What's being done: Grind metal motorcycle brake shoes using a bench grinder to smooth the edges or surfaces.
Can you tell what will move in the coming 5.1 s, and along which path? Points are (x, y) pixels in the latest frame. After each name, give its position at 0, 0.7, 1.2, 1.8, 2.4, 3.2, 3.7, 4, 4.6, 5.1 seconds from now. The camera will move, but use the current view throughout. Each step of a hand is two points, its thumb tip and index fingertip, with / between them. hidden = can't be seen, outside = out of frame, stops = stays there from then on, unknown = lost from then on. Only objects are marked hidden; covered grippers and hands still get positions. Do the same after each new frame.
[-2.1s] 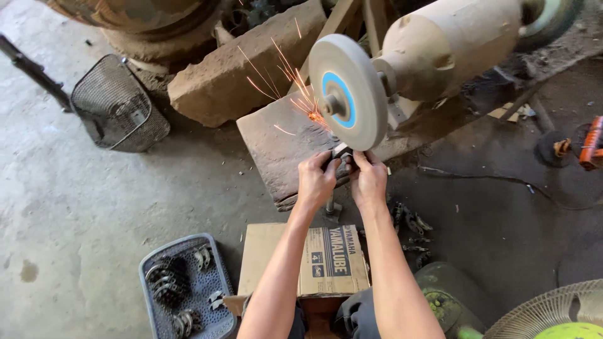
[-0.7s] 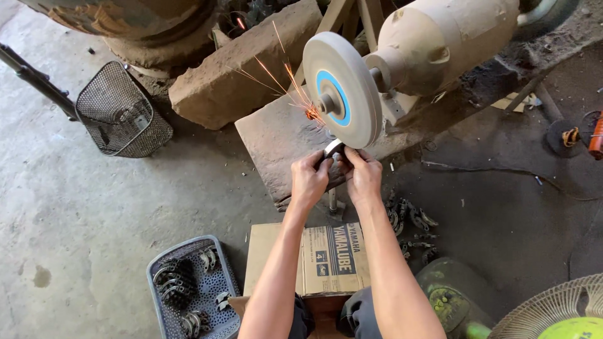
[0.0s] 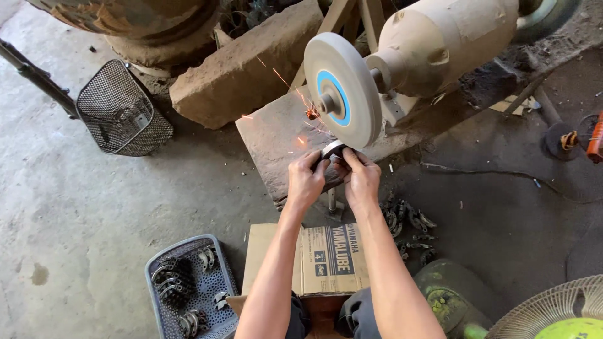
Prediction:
curved metal brake shoe: (333, 150) (329, 149) (331, 149) (322, 149) (350, 154) (342, 153) (344, 152) (342, 158) (348, 153) (345, 153)
left hand: (325, 160)/(322, 151) (315, 163)/(315, 152) (323, 162)/(321, 156) (310, 164)/(308, 154) (351, 162)/(352, 165) (333, 166)/(329, 157) (343, 163)/(340, 158) (347, 160)/(343, 158) (349, 158)/(344, 154) (344, 164)/(342, 160)
right hand: (347, 149)/(344, 146) (340, 152)/(335, 148) (344, 150)/(339, 148) (334, 151)/(329, 149) (365, 144)/(361, 141) (356, 154)/(351, 148) (362, 146)/(359, 140) (366, 146)/(362, 142) (370, 147)/(364, 141) (359, 145)/(356, 139)

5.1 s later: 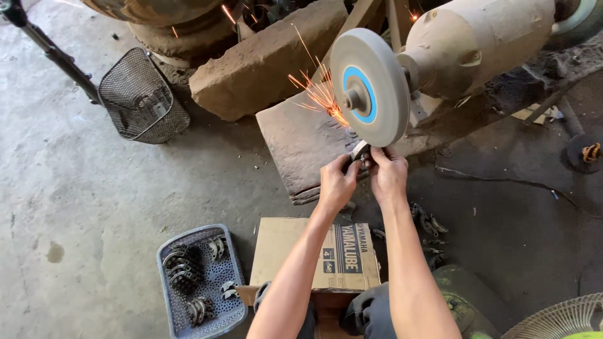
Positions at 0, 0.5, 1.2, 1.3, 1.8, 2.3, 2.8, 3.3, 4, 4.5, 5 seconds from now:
curved metal brake shoe: (360, 151) (350, 147) (351, 145) (351, 147) (349, 146) (348, 144) (345, 143) (344, 147) (371, 150) (352, 149) (362, 147)
left hand: (358, 162)/(356, 158) (343, 158)/(342, 158) (337, 158)/(337, 152) (337, 160)/(335, 155) (343, 159)/(338, 158) (335, 158)/(335, 151) (336, 156)/(334, 154) (334, 158)/(331, 151) (359, 148)/(362, 148) (348, 164)/(351, 163) (352, 152)/(351, 139)
right hand: (374, 143)/(372, 137) (364, 148)/(361, 143) (363, 148)/(358, 143) (361, 150)/(356, 145) (361, 146)/(358, 140) (358, 148)/(354, 142) (358, 145)/(353, 140) (359, 149)/(353, 144) (384, 149)/(378, 147) (361, 147)/(357, 145) (377, 148)/(371, 143)

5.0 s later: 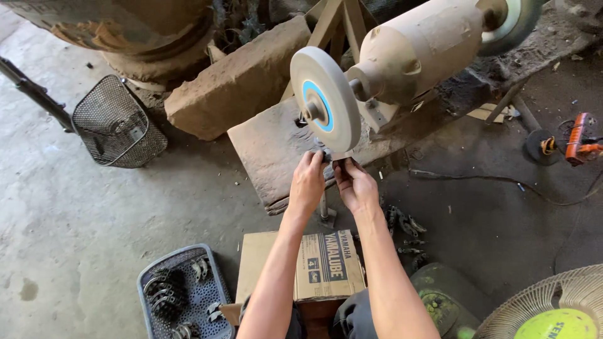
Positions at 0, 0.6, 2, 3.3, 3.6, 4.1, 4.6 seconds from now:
curved metal brake shoe: (334, 158) (325, 158) (222, 252) (196, 245) hidden hidden hidden
small dark metal pin tool: hidden hidden (235, 248) (245, 234) (268, 217) (400, 217) (372, 241)
left hand: (324, 164)/(323, 152) (314, 169)/(312, 160) (237, 265)/(234, 256) (202, 246)/(200, 244) (266, 223)/(266, 215) (411, 230)/(405, 206) (376, 261)/(371, 234)
right hand: (350, 158)/(344, 154) (339, 158)/(336, 152) (237, 247)/(238, 253) (244, 235)/(246, 236) (275, 225)/(278, 220) (444, 215)/(442, 214) (405, 224)/(417, 219)

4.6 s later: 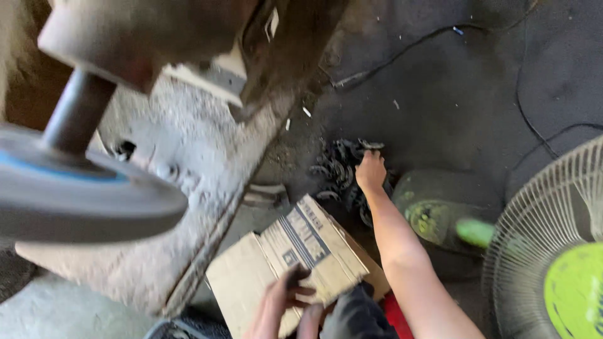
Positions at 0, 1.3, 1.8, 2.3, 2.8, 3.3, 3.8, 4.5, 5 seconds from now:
curved metal brake shoe: (371, 146) (300, 154) (234, 173) (225, 175) (222, 177) (228, 181) (224, 171) (209, 185) (217, 180)
left hand: (314, 299)/(293, 265) (280, 244)/(260, 225) (224, 199)/(218, 193) (211, 187)/(210, 183) (209, 188)/(206, 183) (216, 185)/(213, 183) (224, 189)/(225, 189) (206, 211)/(208, 210) (220, 200)/(216, 193)
right hand: (356, 166)/(365, 154) (318, 129)/(319, 148) (248, 173)/(244, 171) (243, 160)/(238, 155) (236, 158)/(230, 155) (241, 157)/(232, 149) (235, 158)/(230, 153) (223, 180)/(215, 178) (231, 165)/(223, 159)

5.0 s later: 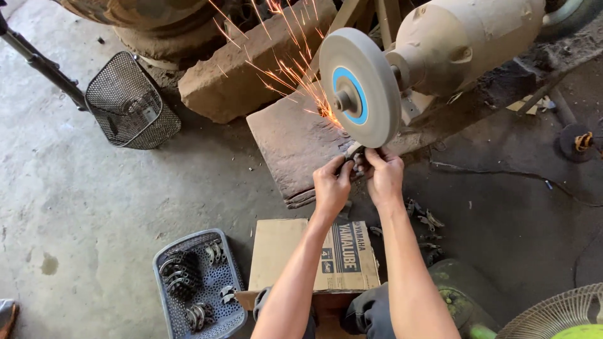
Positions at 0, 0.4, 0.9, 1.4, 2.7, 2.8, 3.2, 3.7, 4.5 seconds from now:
curved metal brake shoe: (354, 151) (356, 150) (356, 154) (357, 156) (342, 148) (341, 151) (332, 149) (338, 147) (339, 146)
left hand: (350, 163)/(349, 158) (351, 162)/(351, 154) (353, 159)/(354, 158) (351, 157)/(351, 157) (335, 164)/(333, 164) (337, 163)/(335, 162) (321, 164)/(322, 161) (331, 162)/(330, 160) (330, 160)/(329, 151)
right hand: (369, 147)/(366, 141) (370, 145)/(366, 142) (373, 148)/(367, 144) (371, 147)/(367, 141) (351, 148)/(347, 146) (354, 148)/(349, 145) (342, 151)/(335, 149) (348, 148)/(343, 146) (352, 147)/(346, 144)

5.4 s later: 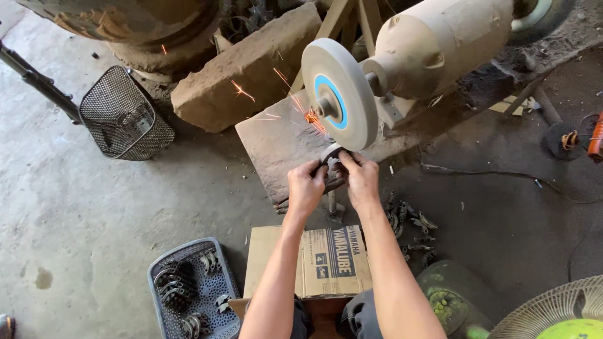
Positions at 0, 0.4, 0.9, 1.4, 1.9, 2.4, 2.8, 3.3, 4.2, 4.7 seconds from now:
curved metal brake shoe: (331, 153) (332, 151) (331, 150) (331, 148) (334, 149) (324, 153) (326, 150) (339, 151) (348, 155) (354, 154)
left hand: (324, 167)/(322, 166) (325, 164)/(324, 164) (320, 165)/(320, 162) (321, 165)/(320, 157) (325, 162)/(324, 157) (311, 168)/(311, 163) (320, 167)/(319, 166) (335, 167)/(334, 165) (345, 166)/(343, 167) (350, 163)/(349, 162)
right hand: (341, 153)/(337, 150) (345, 150)/(340, 147) (340, 152)/(334, 150) (341, 150)/(335, 147) (345, 152)/(341, 148) (333, 157)/(328, 153) (337, 152)/(332, 151) (352, 150)/(347, 148) (363, 151)/(359, 146) (368, 147)/(363, 145)

